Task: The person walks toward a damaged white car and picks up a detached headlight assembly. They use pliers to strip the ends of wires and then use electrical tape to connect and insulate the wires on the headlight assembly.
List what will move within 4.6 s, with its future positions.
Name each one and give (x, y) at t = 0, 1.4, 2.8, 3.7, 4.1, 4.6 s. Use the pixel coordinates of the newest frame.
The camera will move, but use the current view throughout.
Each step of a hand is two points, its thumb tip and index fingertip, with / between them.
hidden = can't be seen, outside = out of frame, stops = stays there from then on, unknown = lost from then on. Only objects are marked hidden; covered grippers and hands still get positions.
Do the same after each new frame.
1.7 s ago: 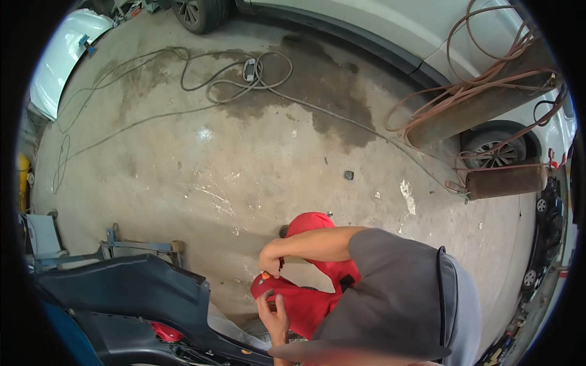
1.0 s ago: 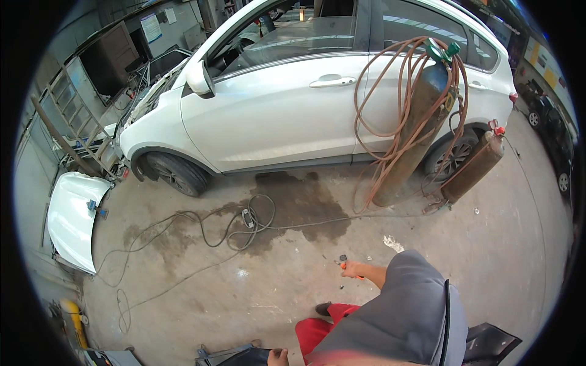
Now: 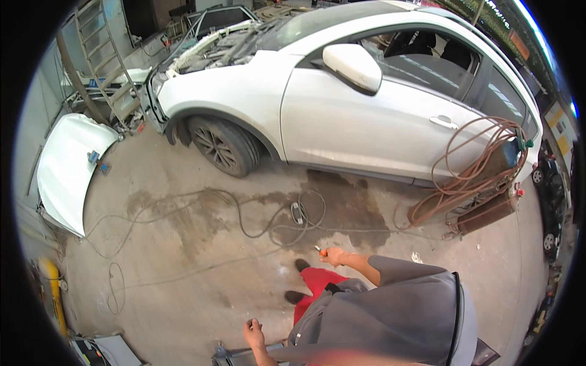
orange-handled cutting pliers: (323, 253) (227, 206) (155, 166) (146, 146) (135, 128) (143, 134)
left hand: (253, 319)/(254, 319) (147, 264)/(148, 266) (106, 218)/(108, 221) (103, 197)/(104, 200) (104, 173)/(105, 176) (103, 145)/(104, 149)
right hand: (318, 260)/(326, 258) (218, 201)/(231, 206) (148, 168)/(157, 171) (143, 149)/(147, 150) (132, 129)/(135, 131) (140, 135)/(142, 138)

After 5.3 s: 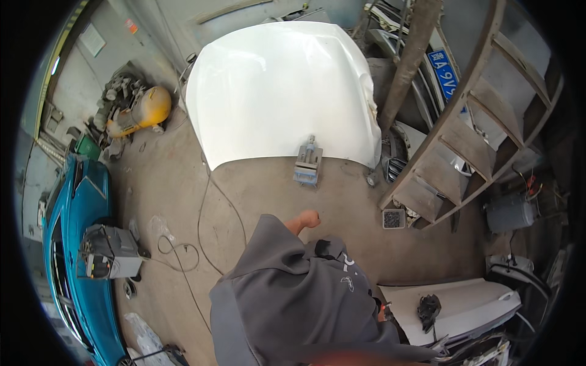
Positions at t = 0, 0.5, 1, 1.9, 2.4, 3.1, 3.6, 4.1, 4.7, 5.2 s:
orange-handled cutting pliers: (382, 311) (387, 285) (355, 308) (295, 324) (288, 337) (254, 327) (246, 321) (242, 331) (253, 343) (256, 341)
dark broken side mirror assembly: (428, 310) (428, 310) (428, 310) (428, 310) (428, 310) (428, 310) (428, 310) (428, 310) (426, 312) (414, 335)
left hand: (321, 223)/(317, 222) (302, 241)/(289, 245) (305, 222)/(296, 225) (339, 219)/(332, 217) (344, 253)/(338, 249) (358, 278)/(356, 270) (364, 322)/(366, 314) (404, 298)/(409, 291) (409, 302)/(413, 296) (422, 311)/(418, 308)
right hand: (376, 302)/(375, 303) (383, 284)/(383, 284) (357, 301)/(352, 308) (304, 324)/(297, 323) (295, 335)/(289, 334) (264, 327)/(259, 323) (255, 321)/(251, 317) (249, 332)/(245, 327) (260, 344)/(253, 337) (261, 340)/(256, 335)

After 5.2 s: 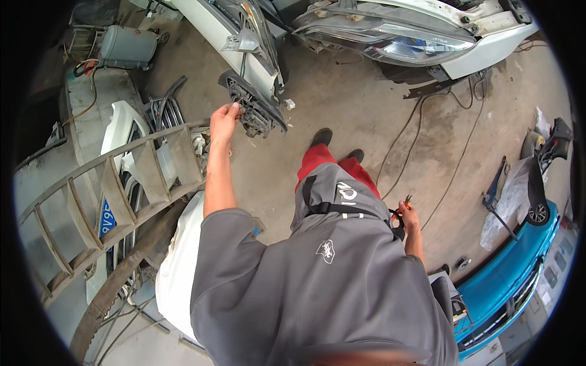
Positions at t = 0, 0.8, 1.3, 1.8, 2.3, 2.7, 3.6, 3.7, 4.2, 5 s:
orange-handled cutting pliers: (406, 204) (403, 207) (406, 199) (404, 201) (404, 199) (405, 199) (405, 189) (405, 184) (335, 119) (336, 108)
dark broken side mirror assembly: (254, 107) (275, 96) (275, 93) (279, 86) (278, 85) (276, 87) (270, 104) (274, 102) (282, 102) (278, 98)
left hand: (234, 104)/(237, 107) (231, 89)/(245, 97) (225, 89)/(242, 96) (222, 84)/(240, 86) (222, 83)/(241, 84) (224, 83)/(242, 85) (264, 102)/(270, 100) (270, 95)/(277, 95) (288, 63)/(294, 72) (288, 79)/(294, 84)
right hand: (400, 201)/(398, 207) (398, 204)/(396, 210) (400, 197)/(398, 203) (397, 200)/(396, 207) (398, 197)/(396, 205) (398, 198)/(398, 207) (397, 191)/(398, 196) (395, 184)/(397, 189) (323, 125)/(328, 124) (321, 110)/(323, 112)

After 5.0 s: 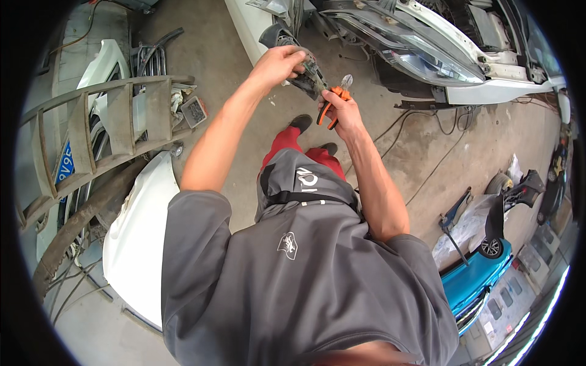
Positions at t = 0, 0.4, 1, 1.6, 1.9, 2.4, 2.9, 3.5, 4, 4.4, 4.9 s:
orange-handled cutting pliers: (339, 95) (328, 100) (327, 99) (323, 101) (319, 101) (325, 97) (319, 102) (318, 103) (320, 101) (313, 98) (309, 98)
dark broken side mirror assembly: (299, 64) (295, 63) (289, 64) (290, 62) (288, 63) (291, 66) (292, 72) (292, 73) (291, 70) (289, 68) (282, 67)
left hand: (304, 52)/(306, 59) (312, 87)/(311, 99) (300, 94)/(305, 99) (304, 92)/(310, 96) (296, 93)/(299, 99) (294, 86)/(299, 94) (284, 102)/(284, 107) (293, 92)/(290, 96) (272, 87)/(276, 91) (284, 90)/(283, 92) (288, 87)/(285, 93)
right hand: (324, 92)/(324, 95) (313, 101)/(314, 103) (314, 95)/(315, 101) (315, 85)/(308, 93) (311, 84)/(305, 89) (310, 85)/(311, 88) (303, 93)/(314, 89) (300, 95)/(312, 90) (305, 94)/(309, 94) (299, 92)/(303, 93) (295, 92)/(297, 92)

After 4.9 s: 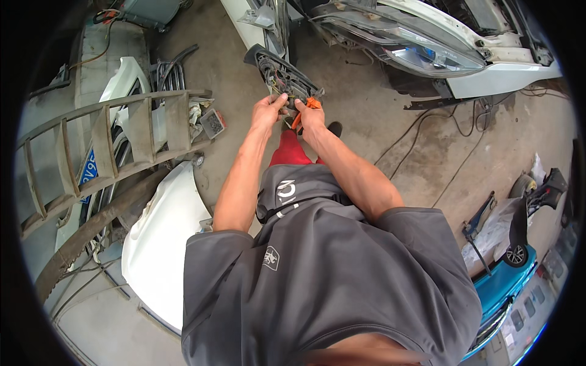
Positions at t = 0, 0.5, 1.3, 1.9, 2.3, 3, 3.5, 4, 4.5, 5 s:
orange-handled cutting pliers: (310, 104) (317, 108) (318, 107) (284, 101) (282, 97) (282, 97) (263, 98) (318, 141) (416, 271) (432, 297)
dark broken side mirror assembly: (282, 76) (291, 77) (276, 81) (267, 75) (269, 77) (268, 78) (238, 54) stops
small connector with green and yellow wires: hidden hidden (278, 105) (259, 108) (259, 109) (255, 109) (229, 124) (250, 151) (366, 245) (411, 276)
left hand: (287, 95)/(285, 101) (285, 101)/(287, 103) (281, 107)/(282, 115) (257, 111)/(260, 119) (257, 112)/(262, 119) (252, 113)/(258, 123) (220, 127)/(233, 134) (240, 145)/(251, 162) (353, 227)/(351, 234) (401, 262)/(396, 262)
right hand: (297, 99)/(299, 99) (304, 101)/(303, 106) (309, 107)/(309, 112) (289, 111)/(292, 111) (281, 109)/(287, 107) (278, 107)/(287, 103) (252, 116)/(255, 107) (269, 148)/(285, 122) (375, 264)/(406, 252) (410, 297)/(435, 287)

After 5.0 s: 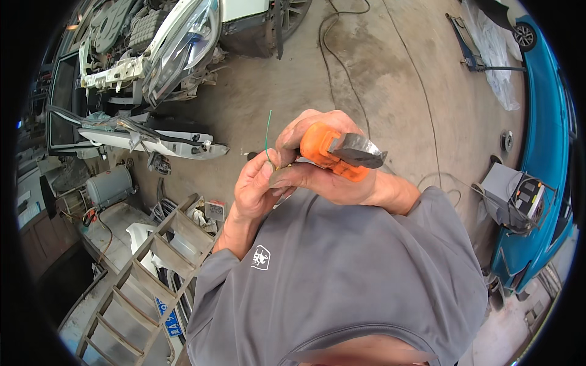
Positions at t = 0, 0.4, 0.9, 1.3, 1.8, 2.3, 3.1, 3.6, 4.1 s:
orange-handled cutting pliers: (337, 151) (386, 119) (406, 53) (412, 9) outside (474, 0) outside hidden hidden
small connector with green and yellow wires: (274, 166) (317, 127) (367, 33) outside outside outside hidden hidden hidden
left hand: (263, 165)/(283, 169) (331, 129)/(333, 118) (378, 34)/(379, 43) outside outside outside unknown
right hand: (274, 189)/(289, 140) (336, 125)/(361, 95) (398, 59)/(404, 39) (414, 19)/outside (443, 6)/outside (475, 4)/outside outside unknown

